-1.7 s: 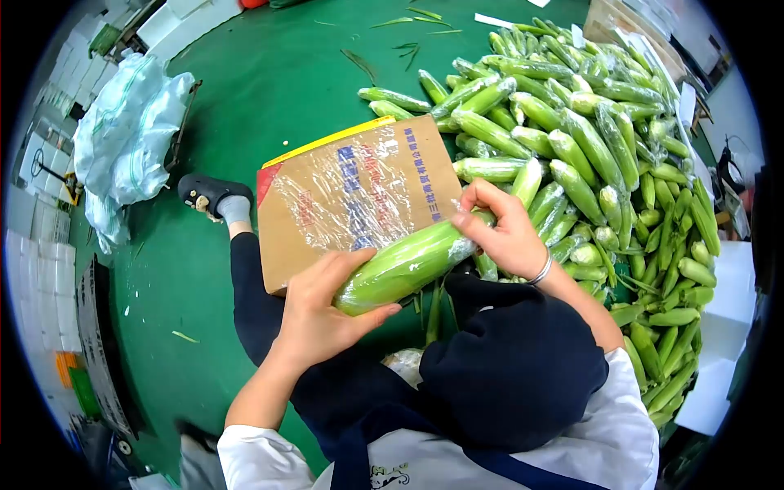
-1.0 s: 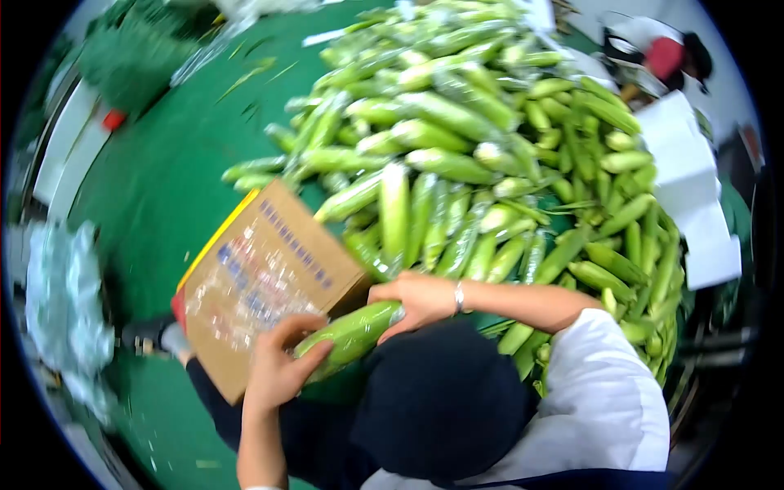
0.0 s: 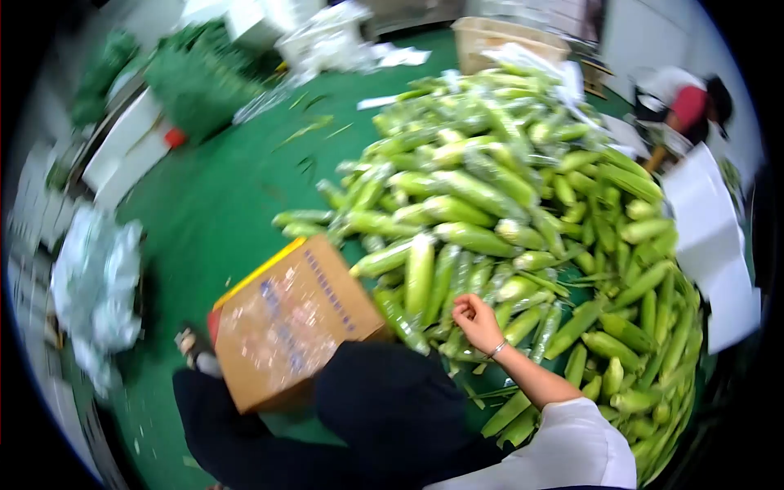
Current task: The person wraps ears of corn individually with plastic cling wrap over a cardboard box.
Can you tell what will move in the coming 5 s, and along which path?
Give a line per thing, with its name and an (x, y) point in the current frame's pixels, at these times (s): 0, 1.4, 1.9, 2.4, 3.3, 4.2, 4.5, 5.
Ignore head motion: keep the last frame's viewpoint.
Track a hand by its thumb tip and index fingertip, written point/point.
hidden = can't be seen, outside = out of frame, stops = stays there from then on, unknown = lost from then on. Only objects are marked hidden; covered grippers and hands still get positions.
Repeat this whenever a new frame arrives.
cardboard box with yellow edge: (294, 321) (308, 340) (306, 347) (304, 354) stops
clear cling film: (282, 321) (282, 321) (282, 321) (282, 321) (282, 321) (287, 355) (260, 363) (279, 362)
ear of corn: hidden hidden hidden hidden outside (261, 368) (255, 401) (284, 401)
left hand: (217, 483)/(220, 485) (214, 310)/(212, 311) unknown
right hand: (455, 312)/(457, 305) (334, 253)/(333, 260) unknown

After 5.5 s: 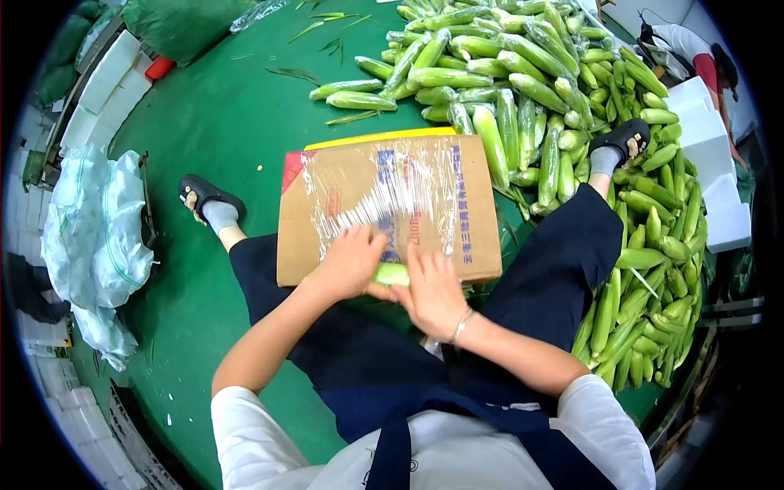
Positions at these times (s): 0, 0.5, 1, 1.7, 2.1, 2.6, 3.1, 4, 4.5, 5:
clear cling film: (390, 196) (400, 185) (415, 180) (415, 180) (377, 183) (374, 170) (396, 195) (398, 177) (392, 188) (392, 188)
ear of corn: (390, 273) (409, 249) (464, 313) (560, 111) hidden hidden hidden hidden hidden hidden
ear of corn: hidden hidden hidden (609, 306) (384, 182) (391, 207) (406, 266) (414, 243) (468, 328) (544, 214)
left hand: (391, 288)/(382, 245) (408, 261)/(393, 232) (451, 335)/(434, 339) (543, 136)/(527, 127) (330, 214)/(305, 209) (366, 200)/(362, 188) (396, 279)/(380, 245) (425, 265)/(394, 257) (452, 321)/(455, 343) (584, 201)/(576, 210)
right hand: (405, 277)/(414, 250) (388, 229)/(383, 211) (496, 282)/(486, 277) (597, 328)/(617, 317) (419, 211)/(425, 167) (399, 221)/(400, 183) (438, 250)/(445, 236) (385, 219)/(377, 211) (528, 301)/(519, 303) (625, 270)/(631, 251)

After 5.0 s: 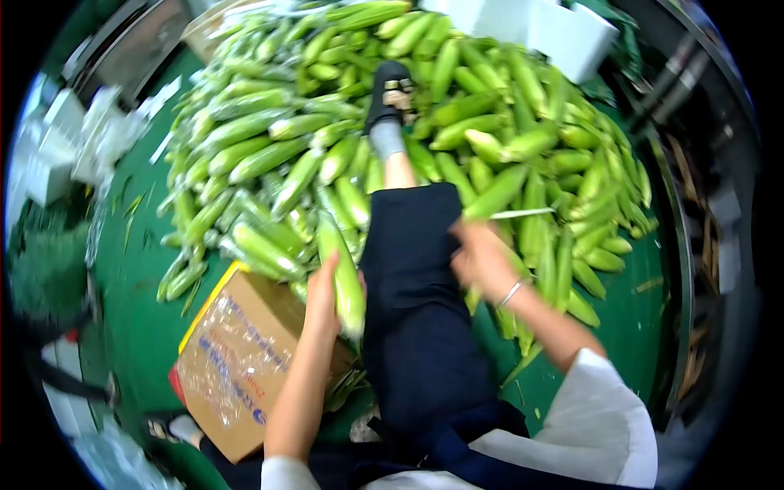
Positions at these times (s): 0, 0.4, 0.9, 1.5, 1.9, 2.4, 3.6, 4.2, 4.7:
clear cling film: (235, 349) (228, 354) (216, 352) (208, 355) (204, 357) (209, 351) (215, 353) (212, 358) (190, 362)
ear of corn: (341, 276) (275, 173) stops
ear of corn: hidden (462, 173) (216, 399) (232, 382) (222, 391) (246, 387) (312, 142) hidden hidden
ear of corn: hidden hidden hidden hidden hidden hidden (492, 244) (199, 366) (228, 357)
left hand: (338, 255)/(348, 261) (225, 360)/(208, 357) (193, 417)/(203, 417) (238, 411)/(215, 398) (223, 400)/(196, 392) (248, 408)/(225, 396) (332, 168)/(314, 163) (220, 404)/(214, 413) (216, 378)/(196, 367)
right hand: (454, 263)/(445, 238) (470, 224)/(471, 168) (231, 400)/(204, 379) (244, 344)/(236, 342) (219, 370)/(215, 348) (222, 393)/(223, 385) (499, 269)/(503, 240) (213, 379)/(191, 361) (226, 378)/(217, 360)

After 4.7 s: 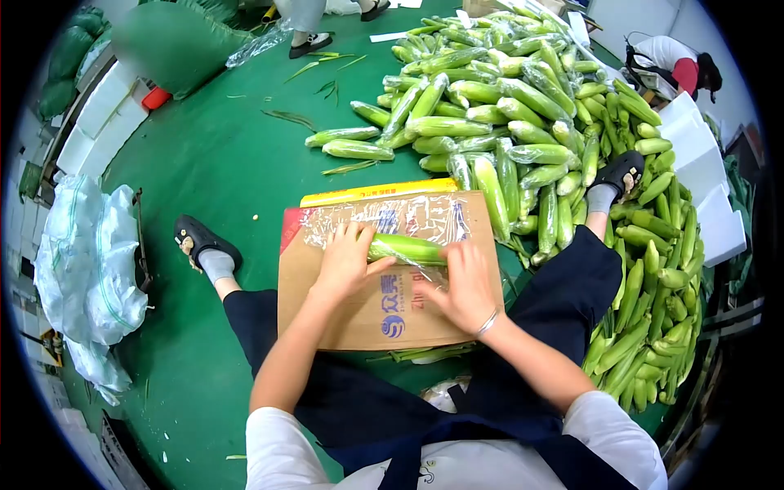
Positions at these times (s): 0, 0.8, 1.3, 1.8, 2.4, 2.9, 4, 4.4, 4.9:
clear cling film: (386, 224) (397, 222) (406, 242) (406, 242) (393, 243) (385, 227) (414, 219) (411, 244) (426, 243)
ear of corn: (404, 250) (400, 266) (430, 393) (541, 259) (585, 190) stops
ear of corn: hidden hidden hidden hidden (551, 223) (366, 256) (377, 260) (407, 343) (449, 429)
left hand: (390, 260)/(373, 233) (404, 287)/(382, 256) (439, 406)/(431, 410) (602, 232)/(611, 244) (356, 274)/(329, 266) (323, 249)/(333, 251) (383, 286)/(366, 250) (437, 362)/(427, 361) (475, 439)/(463, 436)
right hand: (433, 270)/(447, 248) (385, 252)/(381, 251) (489, 357)/(487, 354) (644, 290)/(644, 278) (564, 227)/(566, 196) (375, 276)/(362, 239) (384, 230)/(387, 220) (388, 313)/(376, 276) (532, 399)/(515, 411)

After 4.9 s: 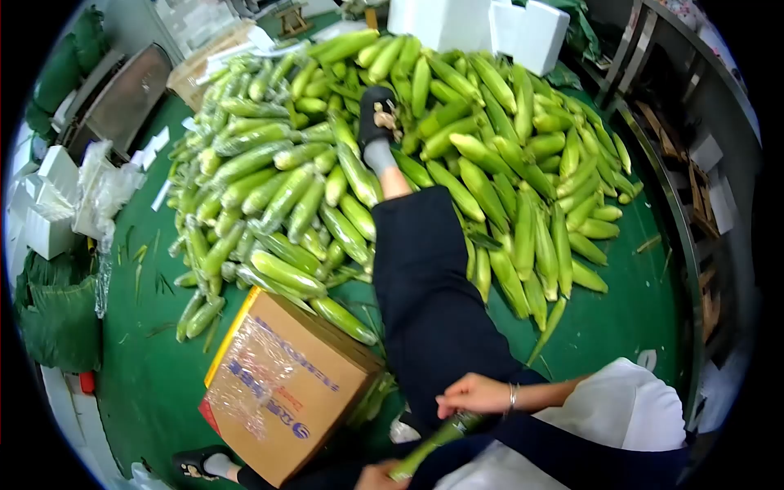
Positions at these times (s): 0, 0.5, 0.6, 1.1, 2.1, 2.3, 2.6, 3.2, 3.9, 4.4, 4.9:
clear cling film: (260, 371) (260, 371) (260, 371) (247, 371) (233, 377) (243, 369) (259, 388) (262, 362) (263, 368) stops
ear of corn: (431, 446) (341, 259) (300, 240) (377, 246) stops
ear of corn: (483, 159) (483, 159) (483, 159) (468, 150) (238, 380) (254, 386) (302, 433) (302, 408) (404, 418) (365, 376) (288, 185)
left hand: (409, 469)/(406, 468) (350, 244)/(346, 244) (293, 218)/(297, 222) (254, 405)/(245, 404) (251, 400)/(224, 390) (264, 412)/(239, 404) (312, 448)/(281, 434) (315, 424)/(275, 412) (395, 418)/(429, 417) (392, 347)/(366, 342) (313, 206)/(286, 202)
right hand: (436, 402)/(438, 416) (413, 230)/(412, 220) (468, 172)/(468, 152) (479, 168)/(479, 142) (258, 373)/(245, 363) (268, 328)/(267, 327) (303, 418)/(291, 392) (276, 418)/(272, 411) (392, 375)/(389, 374) (377, 334)/(366, 345) (403, 164)/(404, 160)

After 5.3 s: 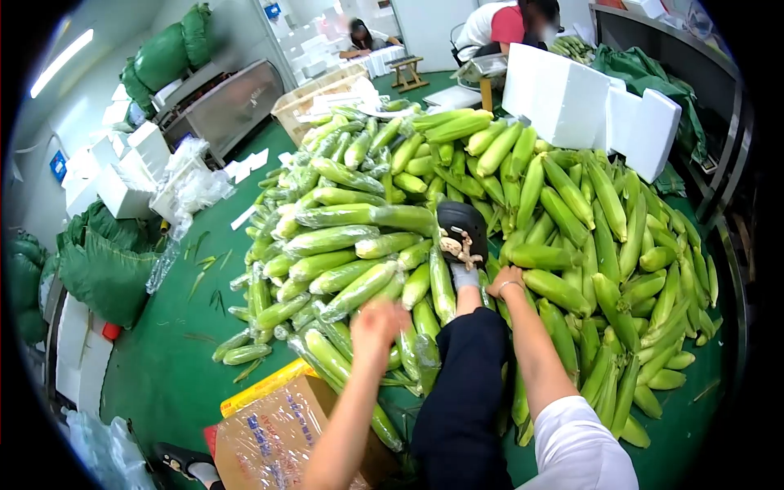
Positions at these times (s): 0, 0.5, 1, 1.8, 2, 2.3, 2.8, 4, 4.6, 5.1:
clear cling film: (276, 435) (276, 435) (276, 435) (263, 444) (267, 443) (269, 441) (263, 445) (277, 431) (276, 439) (276, 439)
ear of corn: (496, 272) (449, 396) outside (271, 488) (269, 485) (285, 480) outside (292, 482) outside (383, 340)
left hand: (388, 313)/(382, 306) outside/(359, 462) outside outside/(247, 480) outside/(253, 479) outside/(256, 480) outside/(257, 488) outside/(270, 474) outside (398, 351)/(391, 344)
right hand: (487, 290)/(505, 272) (432, 423)/(454, 382) outside outside/(272, 471) outside/(272, 467) outside/(328, 481) outside/(273, 477) (262, 473)/(266, 462) outside (530, 317)/(541, 292)

